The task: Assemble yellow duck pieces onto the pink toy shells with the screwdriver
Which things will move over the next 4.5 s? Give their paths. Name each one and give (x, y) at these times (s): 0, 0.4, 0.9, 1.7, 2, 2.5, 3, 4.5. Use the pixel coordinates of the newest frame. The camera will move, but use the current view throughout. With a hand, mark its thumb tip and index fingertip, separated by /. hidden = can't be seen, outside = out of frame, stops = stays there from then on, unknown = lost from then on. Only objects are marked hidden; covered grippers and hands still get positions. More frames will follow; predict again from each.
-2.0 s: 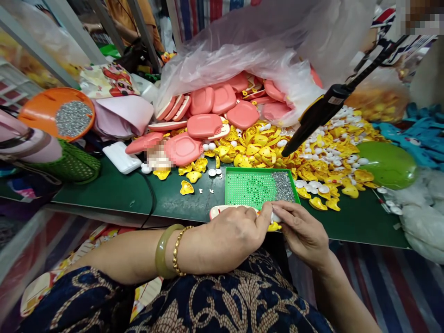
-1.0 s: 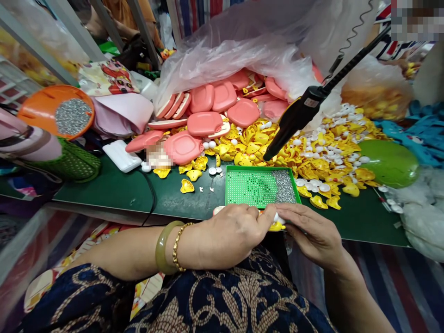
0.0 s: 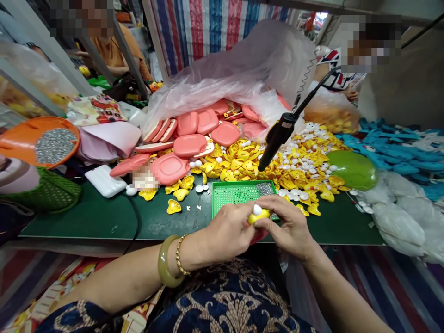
pink toy shell with yellow duck head: (255, 229) (207, 220) (218, 221) (231, 222) stops
black electric screwdriver: (277, 140) (277, 140) (294, 156) (275, 177) (273, 179) (273, 173) (254, 175) (276, 181)
left hand: (260, 223)/(263, 219) (214, 199)/(214, 190) (216, 199)/(217, 195) (234, 199)/(234, 199) stops
right hand: (255, 220)/(253, 208) (261, 156)/(290, 138) (273, 168)/(281, 152) (259, 188)/(264, 173) (257, 189)/(262, 172) (271, 194)/(267, 167) (249, 193)/(252, 165) (263, 191)/(266, 180)

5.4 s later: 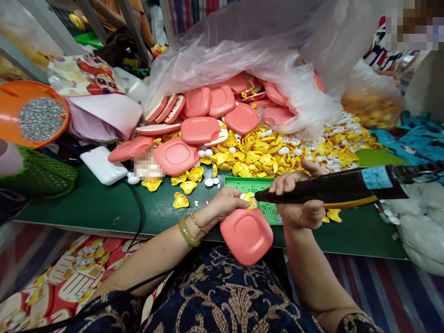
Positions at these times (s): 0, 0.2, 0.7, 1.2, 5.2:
black electric screwdriver: (333, 188) (327, 186) (310, 186) (303, 179) (291, 128)
left hand: (254, 206)/(249, 205) (253, 205)/(249, 205) (256, 205)/(248, 206) (260, 205)/(250, 207) (189, 198)/(191, 183)
right hand: (312, 204)/(305, 169) (304, 202)/(298, 172) (277, 206)/(274, 174) (279, 194)/(279, 163) unknown

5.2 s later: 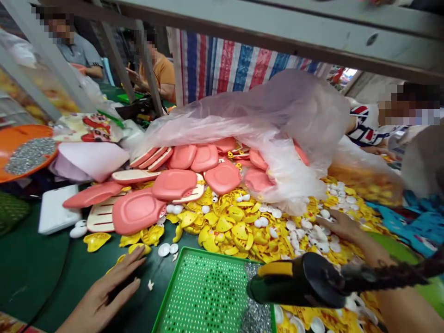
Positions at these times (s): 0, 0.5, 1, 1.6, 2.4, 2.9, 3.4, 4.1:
left hand: (134, 280)/(146, 256) (195, 208)/(195, 183) (218, 175)/(218, 163) (212, 159)/(211, 156) (208, 165)/(210, 161) (105, 251)/(90, 228) (121, 288)/(101, 257) unknown

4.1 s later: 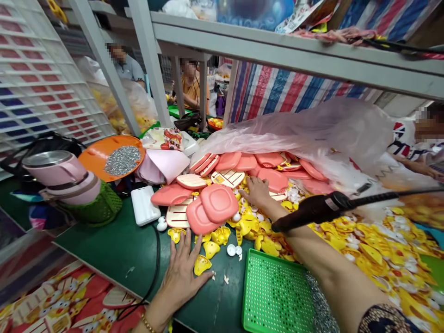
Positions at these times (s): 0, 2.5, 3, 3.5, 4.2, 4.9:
white plastic eye piece: hidden hidden hidden hidden outside (326, 314)
right hand: (239, 189)/(244, 178) (260, 202)/(253, 194) unknown

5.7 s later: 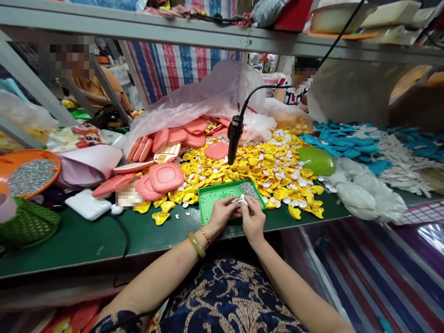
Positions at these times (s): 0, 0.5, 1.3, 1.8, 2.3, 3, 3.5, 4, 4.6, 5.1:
white plastic eye piece: (237, 201) (238, 200) (236, 198) (235, 196) (235, 197) (236, 197) (236, 198) (238, 202) (236, 203) (168, 161)
white plastic eye piece: (243, 200) (248, 199) (238, 194) (238, 192) (237, 193) (238, 192) (237, 193) (241, 199) (238, 201) (170, 158)
left hand: (242, 202)/(240, 198) (236, 200)/(236, 197) (234, 198)/(236, 193) (234, 197)/(235, 192) (235, 197)/(236, 192) (236, 197)/(237, 192) (236, 197)/(237, 193) (240, 206)/(244, 198) (239, 205)/(243, 203) (173, 161)/(170, 158)
right hand: (244, 203)/(243, 196) (244, 204)/(249, 194) (238, 201)/(240, 191) (237, 199)/(239, 190) (234, 201)/(237, 188) (236, 200)/(240, 188) (235, 201)/(237, 188) (240, 201)/(237, 192) (238, 202)/(236, 201) (274, 201)/(271, 197)

